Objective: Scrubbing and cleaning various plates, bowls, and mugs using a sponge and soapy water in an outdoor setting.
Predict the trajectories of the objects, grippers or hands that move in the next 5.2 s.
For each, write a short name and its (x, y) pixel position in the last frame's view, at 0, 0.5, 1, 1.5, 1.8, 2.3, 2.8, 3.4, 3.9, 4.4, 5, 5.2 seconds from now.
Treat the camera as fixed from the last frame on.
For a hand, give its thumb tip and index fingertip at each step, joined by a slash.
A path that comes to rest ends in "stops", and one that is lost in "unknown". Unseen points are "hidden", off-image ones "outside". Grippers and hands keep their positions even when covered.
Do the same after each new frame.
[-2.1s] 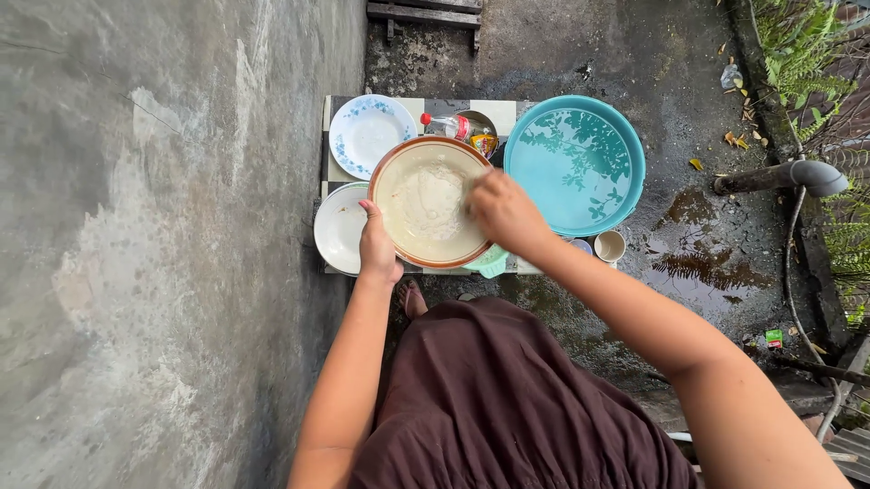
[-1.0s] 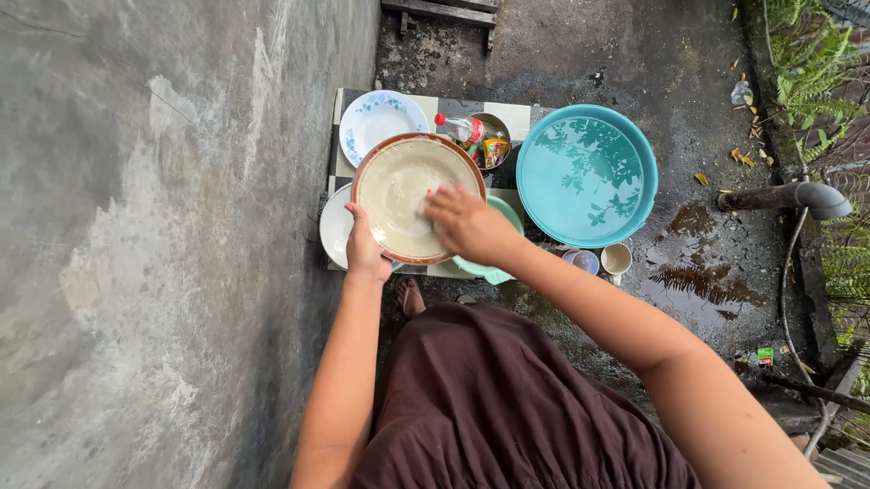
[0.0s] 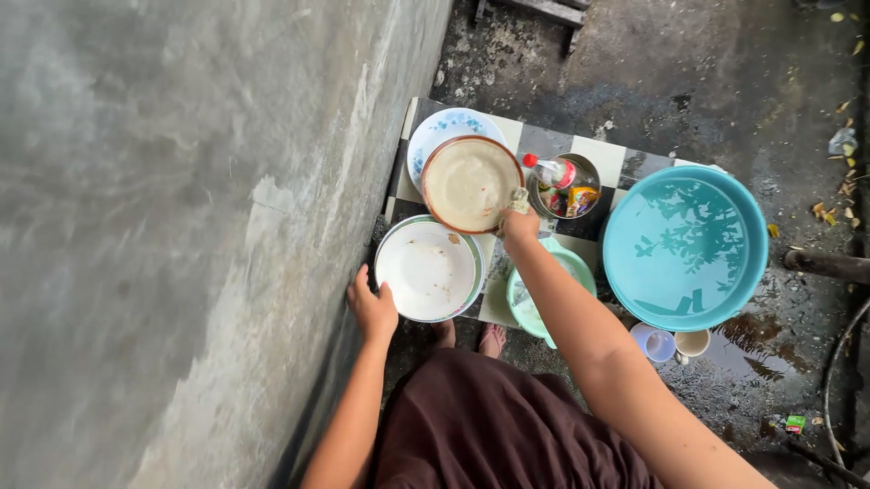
beige plate with brown rim: (473, 185) (457, 162) (452, 155) stops
worn soapy sponge: (518, 202) (497, 184) (482, 232) (548, 288) (544, 292) (527, 321) (498, 374) (536, 312) (507, 333) (536, 354) (558, 299) (549, 295)
white plate with small orange motif: (426, 270) (428, 267) (427, 264) (447, 280) (461, 293) (502, 319) (505, 333) (517, 329) (535, 337) (524, 317) stops
left hand: (384, 283)/(367, 266) (397, 283)/(380, 279) (397, 281)/(387, 273) (418, 304)/(415, 287) (439, 327)/(440, 308) (477, 360)/(485, 335) (481, 381)/(488, 345) (495, 387)/(503, 345) (505, 384)/(517, 352) (496, 373)/(509, 332) (505, 378)/(516, 339) (505, 377)/(516, 338)
right hand: (502, 209)/(510, 199) (484, 189)/(492, 183) (476, 239)/(484, 221) (547, 297)/(558, 281) (540, 300)/(549, 289) (521, 336)/(534, 302) (503, 392)/(488, 365) (552, 330)/(535, 306) (519, 343)/(505, 326) (544, 369)/(526, 357) (567, 314)/(558, 296) (554, 305)/(549, 288)

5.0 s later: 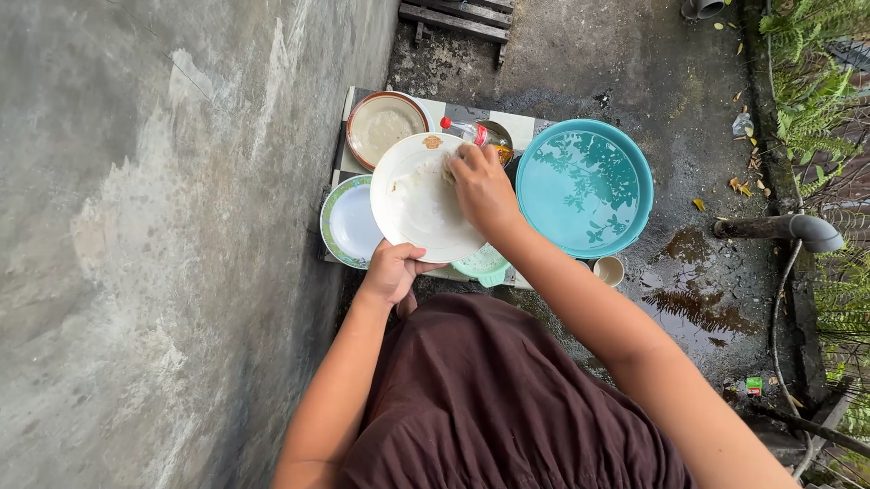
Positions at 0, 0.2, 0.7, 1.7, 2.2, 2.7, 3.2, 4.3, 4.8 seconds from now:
worn soapy sponge: (451, 168) (444, 167) (424, 202) (414, 211) (407, 170) (418, 238) (442, 169) (410, 166) (422, 212)
white plate with small orange motif: (432, 197) (429, 195) (430, 186) (431, 189) (451, 200) (425, 204) (436, 222) (377, 215) (317, 211)
left hand: (417, 246)/(429, 222) (416, 245)/(429, 220) (414, 240)/(424, 214) (415, 239)/(426, 212) (426, 249)/(441, 226) (412, 255)/(420, 226) (416, 271)/(424, 241) (366, 266)/(378, 239) (320, 253)/(313, 230)
right hand: (462, 183)/(450, 165) (450, 177)/(441, 159) (432, 213)/(420, 198) (430, 223)/(414, 211) (422, 183)/(413, 162) (433, 247)/(418, 236) (463, 180)/(448, 169) (430, 174)/(418, 159) (422, 209)/(427, 200)

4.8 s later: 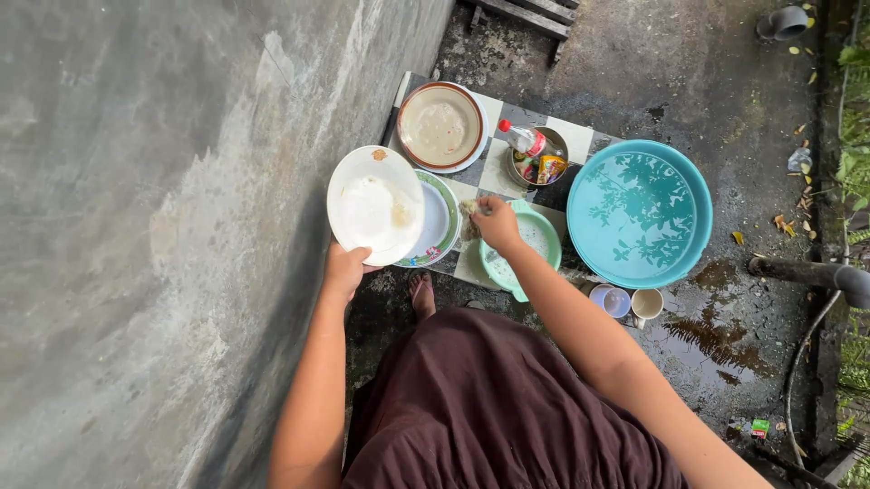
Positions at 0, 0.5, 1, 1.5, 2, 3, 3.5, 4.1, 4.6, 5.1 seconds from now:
worn soapy sponge: (470, 217) (453, 227) (458, 223) (452, 207) (450, 202) (445, 210) (456, 261) (453, 206) (446, 232) (457, 195)
white plate with small orange motif: (375, 205) (398, 172) (446, 132) (462, 116) (450, 113) stops
plate with green patterned rim: (419, 219) (419, 219) (419, 219) (419, 219) (421, 207) (448, 227) (461, 235) (458, 263) (417, 237) (424, 223)
left hand: (369, 248)/(363, 221) (382, 213)/(367, 169) (435, 164)/(432, 156) (438, 150)/(438, 147) (384, 227)/(366, 209) (397, 242)/(413, 232) (398, 249)/(412, 231) (398, 277)/(409, 258) (358, 261)/(369, 239) (363, 241)/(372, 220)
right hand: (471, 214)/(477, 205) (456, 224)/(459, 218) (461, 220)/(460, 215) (455, 208)/(456, 201) (456, 203)/(459, 193) (451, 225)/(452, 207) (467, 277)/(457, 257) (458, 213)/(456, 197) (456, 245)/(452, 224) (451, 213)/(480, 152)

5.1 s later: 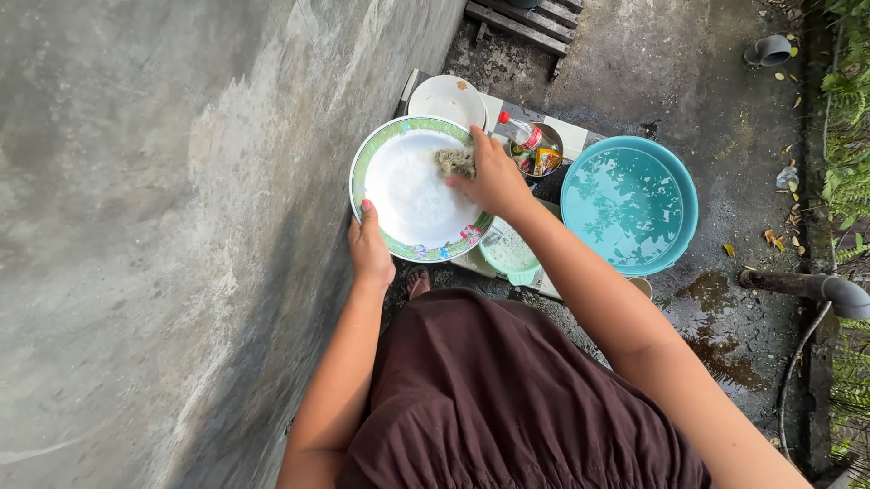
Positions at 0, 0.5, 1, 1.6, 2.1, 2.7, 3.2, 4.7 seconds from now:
worn soapy sponge: (454, 162) (470, 145) (442, 152) (413, 222) (433, 227) (448, 165) (406, 194) (463, 160)
plate with green patterned rim: (423, 189) (429, 194) (468, 212) (466, 207) (417, 179) (455, 209) (465, 207) (449, 195)
left hand: (365, 204)/(373, 190) (371, 210)/(381, 198) (401, 213)/(419, 204) (380, 209)/(410, 194) (354, 202)/(371, 192) (384, 208)/(405, 197) (391, 206)/(403, 193) (377, 199)/(400, 192)
right hand: (448, 179)/(475, 122) (473, 169)/(480, 144) (441, 159)/(445, 126) (416, 239)/(392, 199) (447, 247)/(424, 223) (462, 178)/(442, 137) (421, 218)/(397, 178) (479, 180)/(470, 138)

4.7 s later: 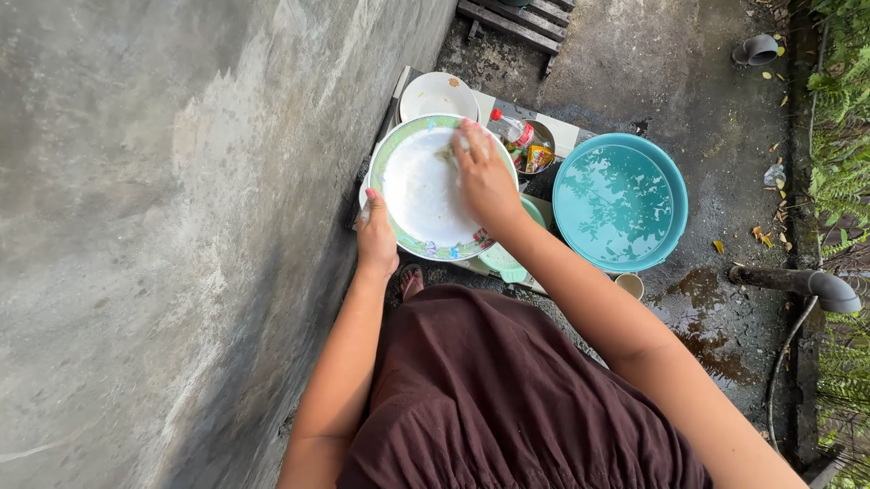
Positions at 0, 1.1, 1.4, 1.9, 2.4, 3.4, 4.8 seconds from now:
worn soapy sponge: (455, 151) (432, 190) (386, 179) (361, 248) (384, 206) (387, 169) (465, 147)
plate with green patterned rim: (442, 187) (412, 190) (412, 193) (390, 204) (357, 202) (378, 186) (444, 102)
left hand: (369, 190)/(392, 184) (338, 203)/(357, 192) (337, 206)/(358, 190) (326, 218)/(341, 209) (324, 207)/(333, 211) (357, 180)/(363, 183) (375, 197)/(358, 187)
right hand: (471, 171)/(462, 129) (450, 208)/(432, 164) (391, 199)/(385, 146) (370, 263)/(346, 224) (391, 223)/(377, 186) (381, 165)/(391, 136) (463, 133)/(468, 130)

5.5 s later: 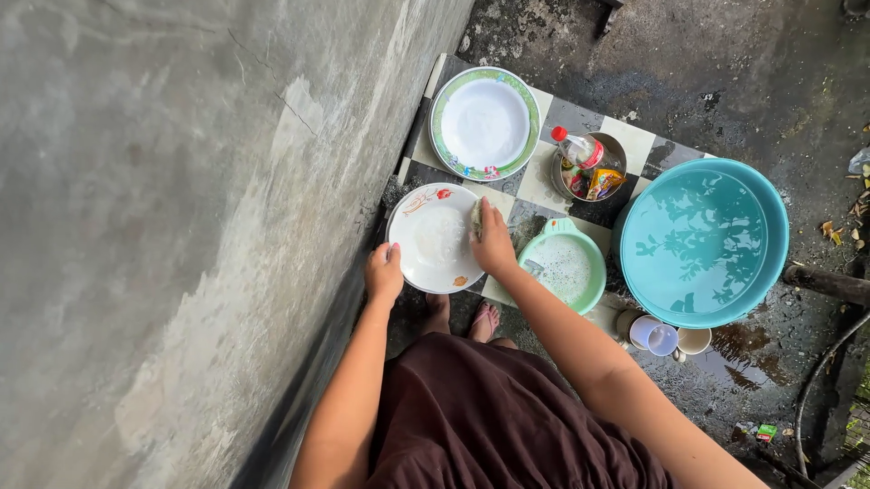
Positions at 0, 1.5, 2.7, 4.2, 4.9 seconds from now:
worn soapy sponge: (477, 220) (426, 340) (437, 276) (427, 314) (490, 222)
white plate with red flower: (440, 238) (436, 301) (496, 278) (469, 256) (482, 271)
left hand: (397, 245)/(389, 244) (373, 325)/(391, 297) (413, 290)/(426, 254) (377, 270)/(425, 255) (407, 288)/(431, 251)
right hand: (471, 235)/(486, 198) (432, 362)/(412, 330) (438, 304)/(433, 256) (446, 339)/(412, 310) (472, 252)/(479, 204)

